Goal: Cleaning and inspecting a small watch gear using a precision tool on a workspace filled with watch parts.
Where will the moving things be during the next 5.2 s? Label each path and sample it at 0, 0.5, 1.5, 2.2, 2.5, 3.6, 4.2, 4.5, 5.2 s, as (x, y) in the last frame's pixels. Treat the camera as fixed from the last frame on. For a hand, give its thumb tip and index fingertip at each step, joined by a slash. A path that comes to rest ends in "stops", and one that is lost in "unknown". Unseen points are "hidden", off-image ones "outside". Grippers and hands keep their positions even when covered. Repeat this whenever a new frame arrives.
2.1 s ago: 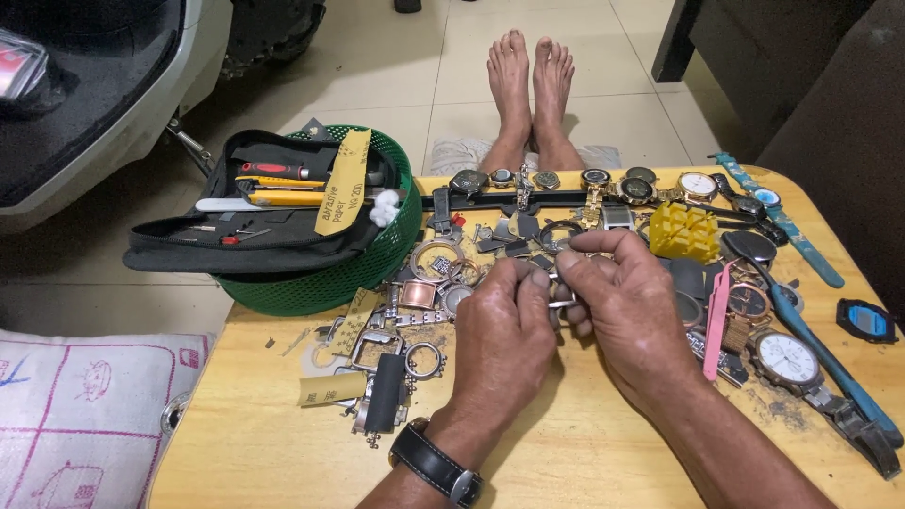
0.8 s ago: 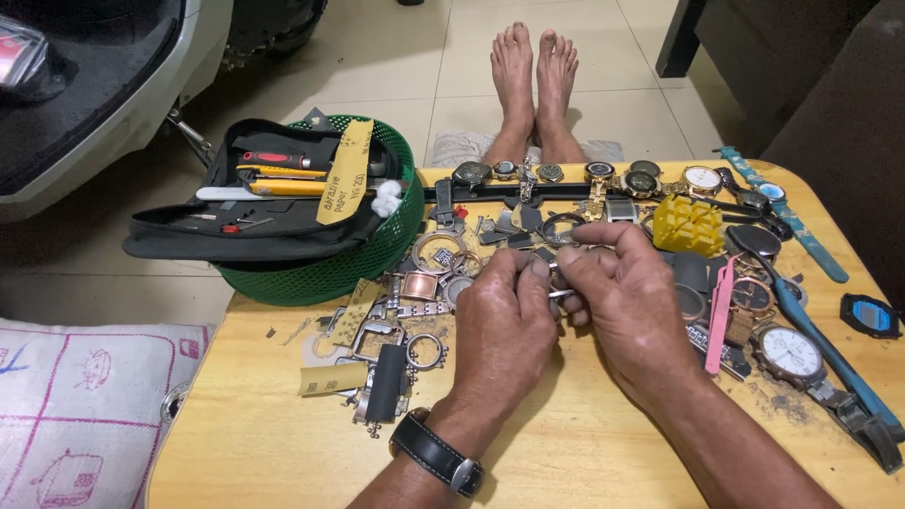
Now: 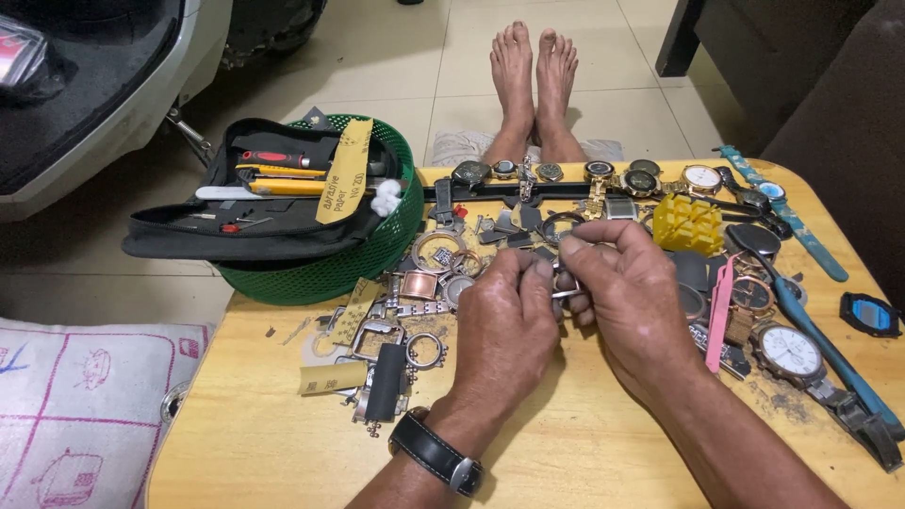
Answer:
right hand: (569, 254)/(573, 235) (572, 255)/(576, 233) (570, 260)/(572, 237) (561, 269)/(556, 254) (568, 262)/(566, 239) (566, 253)/(566, 242) (571, 253)/(579, 232) stops

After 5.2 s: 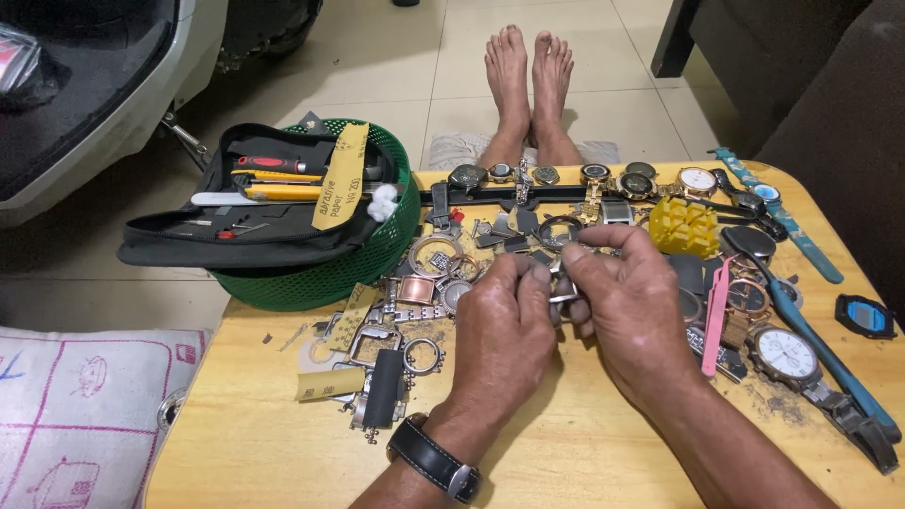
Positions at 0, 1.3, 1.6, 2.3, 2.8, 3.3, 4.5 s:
left hand: (534, 271)/(549, 279) (526, 268)/(542, 273) (536, 269)/(549, 274) (530, 267)/(542, 267) (547, 275)/(561, 281) (536, 275)/(545, 275) (548, 281)/(552, 254)

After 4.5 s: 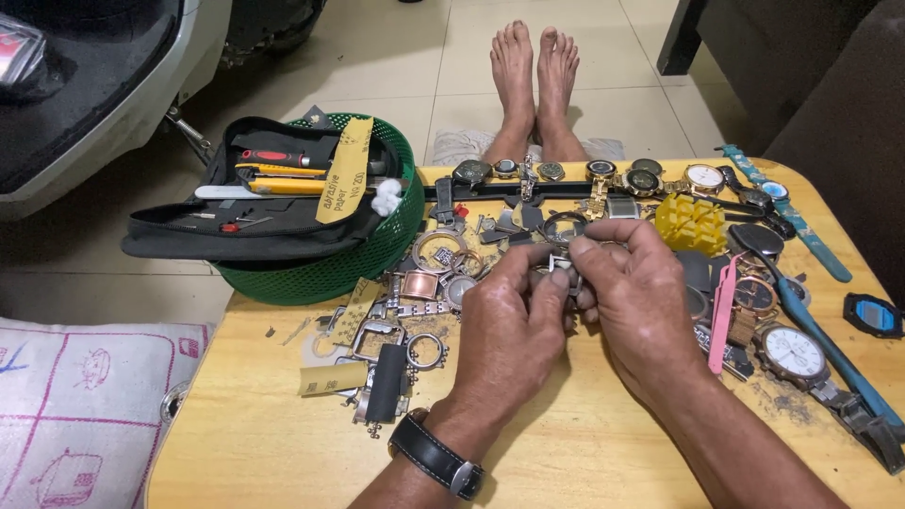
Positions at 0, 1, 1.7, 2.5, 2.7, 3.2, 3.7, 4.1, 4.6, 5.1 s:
left hand: (551, 277)/(555, 250) (557, 279)/(561, 254) (549, 279)/(555, 256) (561, 287)/(557, 260) (563, 288)/(567, 278) (540, 275)/(546, 269) (539, 270)/(542, 267) (544, 279)/(547, 277) stops
right hand: (577, 245)/(588, 231) (578, 240)/(589, 229) (578, 253)/(586, 236) (576, 262)/(583, 239) (575, 253)/(580, 238) (569, 273)/(570, 245) (567, 266)/(573, 249) (563, 277)/(570, 249) (564, 259)/(570, 242) (566, 262)/(568, 242)

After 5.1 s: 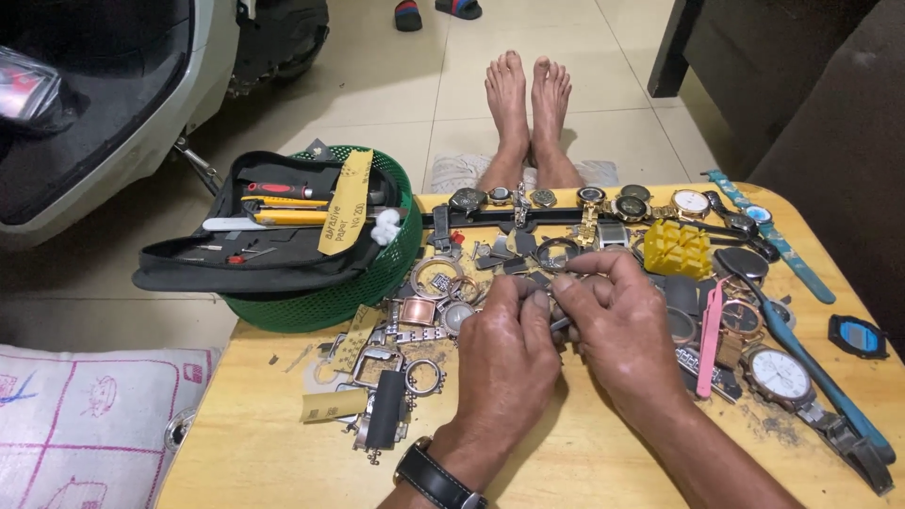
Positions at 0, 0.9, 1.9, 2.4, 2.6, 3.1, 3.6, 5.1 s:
right hand: (562, 288)/(564, 269) (563, 296)/(562, 263) (556, 298)/(563, 266) (558, 287)/(560, 267) (556, 302)/(559, 266) (563, 291)/(569, 265) (564, 297)/(569, 270) (573, 267)/(589, 255)

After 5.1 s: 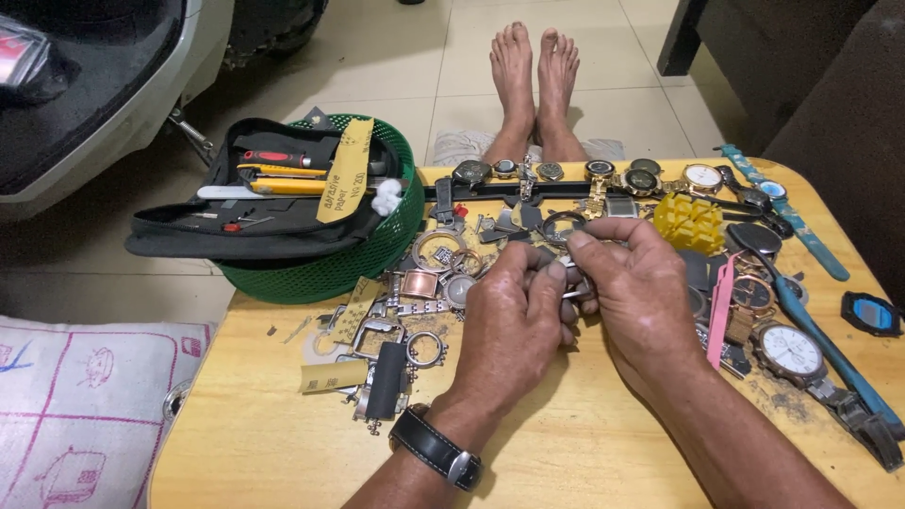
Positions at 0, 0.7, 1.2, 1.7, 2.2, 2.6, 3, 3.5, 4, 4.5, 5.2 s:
small silver metal watch case: (573, 279) (560, 276) (555, 270) (567, 271) (560, 273) stops
left hand: (557, 266)/(564, 272) (541, 261)/(552, 265) (534, 256)/(543, 261) (542, 263)/(548, 266) (539, 266)/(548, 266) (542, 267)/(554, 267) (537, 268)/(549, 267) (539, 267)/(551, 266) (544, 267)/(556, 268) (544, 270)/(556, 269) (537, 267)/(550, 266)
right hand: (577, 239)/(593, 228) (568, 254)/(578, 236) (570, 248)/(581, 234) (583, 240)/(595, 231) (575, 253)/(585, 235) (580, 248)/(584, 235) (578, 251)/(585, 232) (565, 251)/(578, 232) (576, 245)/(587, 233) (581, 246)/(587, 233) (569, 252)/(575, 247)

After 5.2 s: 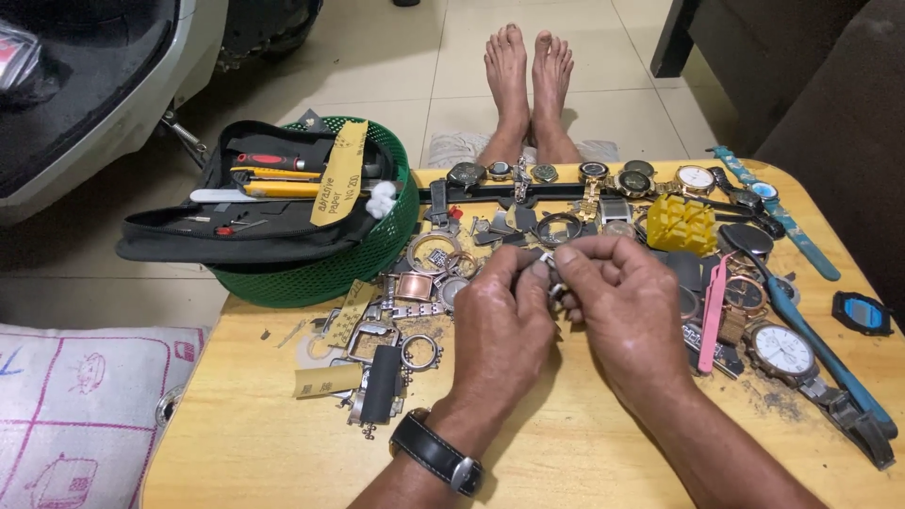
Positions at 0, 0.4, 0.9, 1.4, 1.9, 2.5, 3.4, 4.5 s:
left hand: (534, 269)/(547, 267) (542, 270)/(553, 270) (537, 269)/(549, 268) (536, 270)/(551, 270) (537, 272)/(556, 274) (551, 278)/(565, 282) (529, 268)/(544, 267) (544, 279)/(554, 257)

